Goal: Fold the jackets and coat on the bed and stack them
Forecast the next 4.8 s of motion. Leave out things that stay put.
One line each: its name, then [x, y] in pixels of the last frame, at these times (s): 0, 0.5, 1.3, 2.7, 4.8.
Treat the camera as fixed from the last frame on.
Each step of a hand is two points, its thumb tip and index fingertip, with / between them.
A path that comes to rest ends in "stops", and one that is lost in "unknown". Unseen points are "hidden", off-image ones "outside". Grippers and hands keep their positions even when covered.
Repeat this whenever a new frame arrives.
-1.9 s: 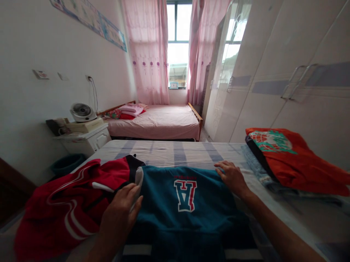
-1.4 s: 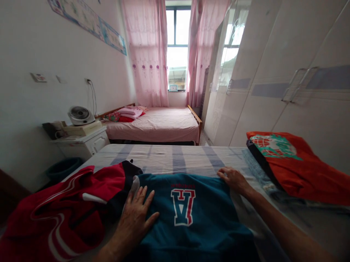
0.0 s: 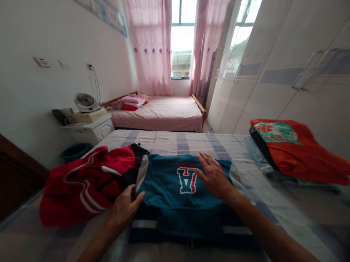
teal jacket with letter A: [187, 198] [186, 197] [224, 194] [219, 190] [272, 205]
left hand: [143, 190]/[139, 186] [150, 186]/[153, 176] [256, 228]/[258, 206] [195, 156]/[196, 158] [235, 196]/[240, 198]
right hand: [195, 170]/[196, 156] [186, 182]/[187, 167] [288, 186]/[281, 179] [238, 159]/[234, 162] [316, 207]/[292, 188]

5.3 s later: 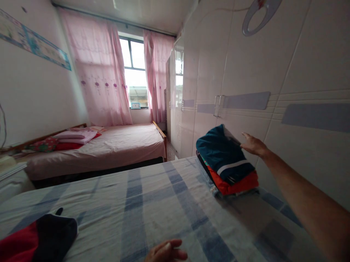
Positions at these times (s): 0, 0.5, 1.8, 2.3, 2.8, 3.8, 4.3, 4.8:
teal jacket with letter A: [223, 154] [221, 157] [206, 167] stops
red and navy zip jacket: [33, 240] [33, 240] outside outside outside outside outside [173, 259]
right hand: [236, 135]/[235, 136] [216, 162]/[215, 155] [182, 217]/[180, 207] unknown

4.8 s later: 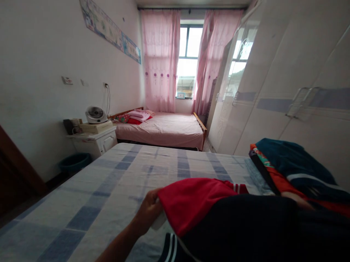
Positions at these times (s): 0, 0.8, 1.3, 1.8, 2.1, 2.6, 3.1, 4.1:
red and navy zip jacket: [230, 222] [214, 201] [218, 199] [192, 215] [185, 217] [176, 209] [174, 206] [183, 189]
left hand: [168, 194]/[172, 198] [180, 193]/[178, 194] [198, 173]/[198, 173] [134, 177]/[134, 184] [157, 198]/[159, 181] [122, 162]/[121, 159] [158, 174]/[159, 165] [159, 164]/[156, 160]

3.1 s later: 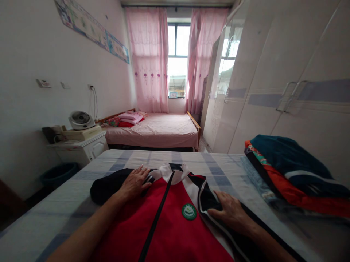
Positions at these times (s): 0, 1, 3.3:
red and navy zip jacket: [170, 218] [179, 197] [180, 204]
left hand: [150, 183]/[152, 172] [150, 172]/[148, 167] [149, 179]/[150, 183]
right hand: [212, 208]/[213, 193] [224, 180]/[221, 175] [217, 178]/[221, 187]

